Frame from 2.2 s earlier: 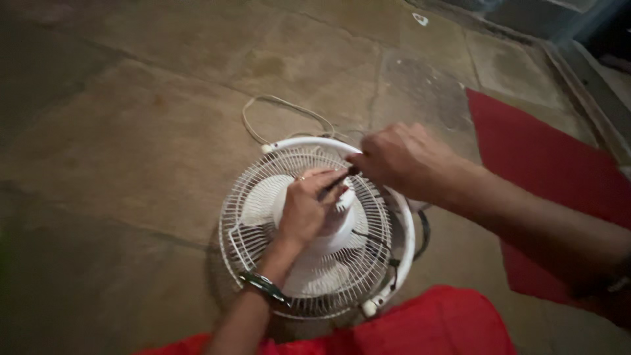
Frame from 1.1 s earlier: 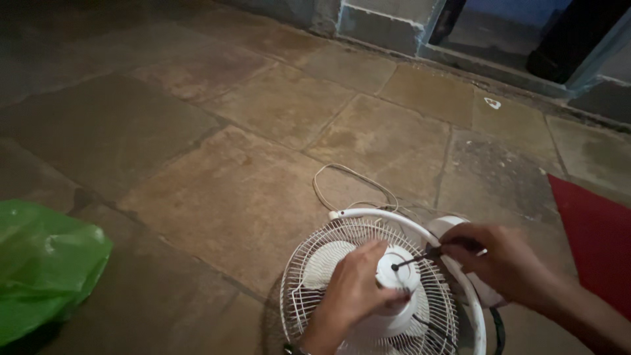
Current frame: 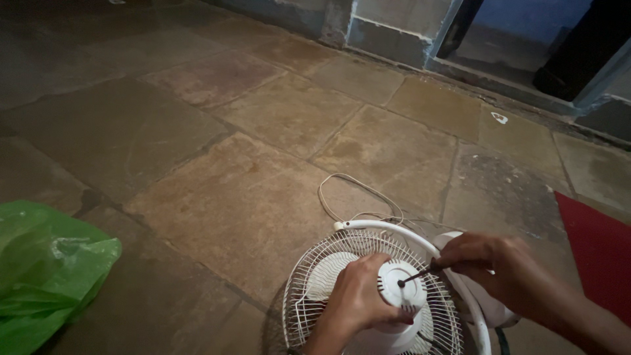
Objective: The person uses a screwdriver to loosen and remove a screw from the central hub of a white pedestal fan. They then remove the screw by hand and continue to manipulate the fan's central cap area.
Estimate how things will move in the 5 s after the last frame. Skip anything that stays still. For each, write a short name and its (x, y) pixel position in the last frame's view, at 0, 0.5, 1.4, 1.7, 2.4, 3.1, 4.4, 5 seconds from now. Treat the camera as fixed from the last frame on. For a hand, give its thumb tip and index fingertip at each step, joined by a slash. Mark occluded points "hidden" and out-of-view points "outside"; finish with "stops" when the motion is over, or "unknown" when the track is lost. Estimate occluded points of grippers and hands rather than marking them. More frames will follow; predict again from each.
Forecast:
black-handled screwdriver: (437, 266) (435, 270) (421, 273) (425, 269) (449, 258) (465, 270) (438, 277) (441, 275)
left hand: (411, 317)/(393, 266) (411, 317)/(393, 271) (415, 313)/(396, 264) (420, 313)/(400, 262) (420, 308)/(406, 274) (402, 321)/(394, 296) (414, 319)/(389, 250) (403, 290)/(397, 260)
right hand: (451, 271)/(432, 258) (447, 273)/(427, 263) (440, 275)/(422, 274) (445, 266)/(423, 266) (451, 245)/(461, 261) (475, 269)/(477, 272) (446, 285)/(434, 272) (450, 268)/(451, 268)

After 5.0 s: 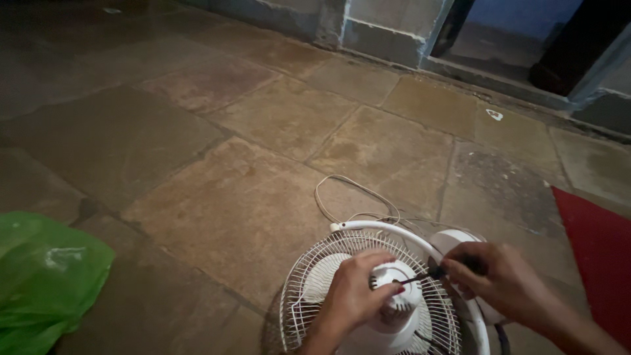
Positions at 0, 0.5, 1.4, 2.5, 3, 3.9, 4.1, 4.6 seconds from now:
black-handled screwdriver: (437, 273) (437, 272) (393, 239) (380, 231) (383, 233) (385, 234) (384, 233) (378, 228)
left hand: (398, 289)/(391, 259) (391, 298)/(389, 273) (383, 260)/(387, 258) (371, 254)/(378, 251) (374, 258)/(379, 256) (376, 257)/(381, 255) (376, 256)/(380, 256) (368, 252)/(373, 251)
right hand: (445, 266)/(446, 266) (453, 265)/(450, 270) (405, 290)/(400, 283) (409, 293)/(404, 287) (407, 280)/(405, 276) (403, 286)/(398, 281) (417, 266)/(417, 269) (410, 283)/(407, 276)

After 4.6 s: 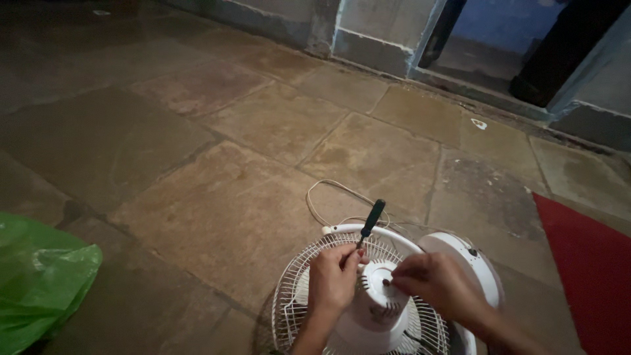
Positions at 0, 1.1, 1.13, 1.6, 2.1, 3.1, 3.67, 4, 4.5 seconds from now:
black-handled screwdriver: (367, 230) (374, 231) (375, 232) stops
left hand: (357, 253)/(362, 252) (364, 253)/(368, 249) stops
right hand: (397, 283)/(394, 277) (391, 283)/(391, 274) (391, 284)/(391, 275) (390, 284)/(390, 278) (395, 295)/(391, 292) (388, 289)/(387, 287) (388, 288)/(386, 287) (391, 282)/(393, 279) (390, 296)/(389, 295)

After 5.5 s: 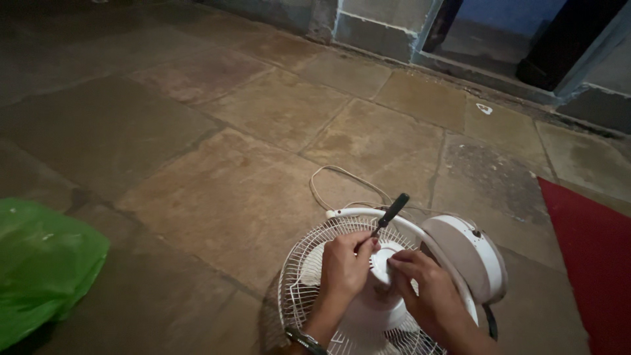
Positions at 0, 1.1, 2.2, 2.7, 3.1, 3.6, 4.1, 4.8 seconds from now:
black-handled screwdriver: (384, 221) (428, 240) (411, 240) (413, 240) (411, 239) (411, 239) (409, 244) (410, 239)
left hand: (373, 239)/(376, 238) (404, 294)/(380, 227) (406, 296)/(389, 242) (404, 295)/(393, 254) stops
right hand: (394, 275)/(390, 264) (436, 237)/(436, 224) (414, 236)/(410, 223) (415, 238)/(411, 230) (411, 236)/(416, 229) (408, 232)/(426, 237) (407, 244)/(424, 245) (402, 240)/(409, 229)

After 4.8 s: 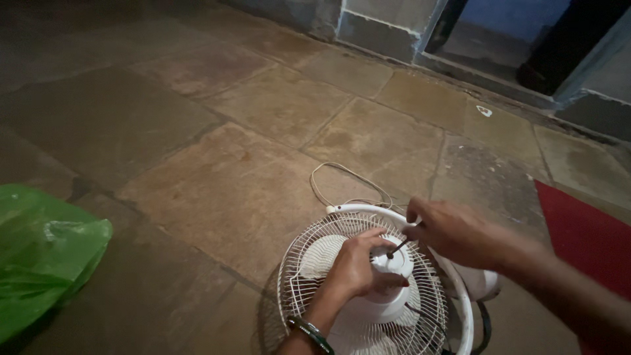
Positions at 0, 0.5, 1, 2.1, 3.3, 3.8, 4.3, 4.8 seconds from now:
left hand: (405, 289)/(394, 249) (405, 290)/(393, 249) (404, 291)/(393, 253) (406, 289)/(389, 236) (405, 259)/(404, 244) (406, 248)/(402, 245) (413, 293)/(389, 225) (407, 296)/(385, 228)
right hand: (404, 237)/(412, 226) (404, 238)/(413, 223) (405, 234)/(420, 231) (409, 224)/(424, 225) (414, 228)/(415, 226) (427, 237)/(418, 231) (421, 247)/(415, 238) (423, 245)/(415, 233)

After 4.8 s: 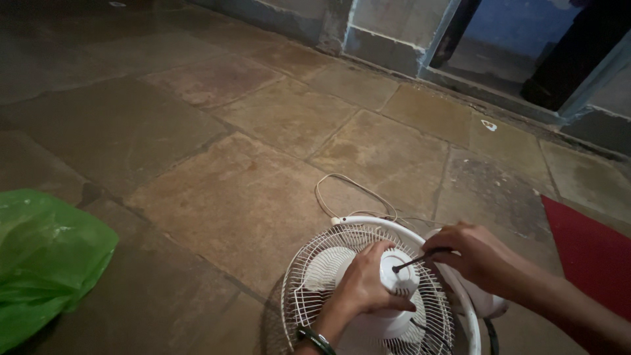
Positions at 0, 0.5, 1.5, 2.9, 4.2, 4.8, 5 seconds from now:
black-handled screwdriver: (428, 254) (426, 255) (423, 255) (409, 263) (434, 260) (425, 252) (423, 250)
right hand: (429, 260)/(421, 248) (427, 261)/(420, 253) (426, 259)/(416, 252) (427, 263)/(427, 254) (441, 265)/(432, 254) (426, 259)/(417, 247) (423, 258)/(413, 252)

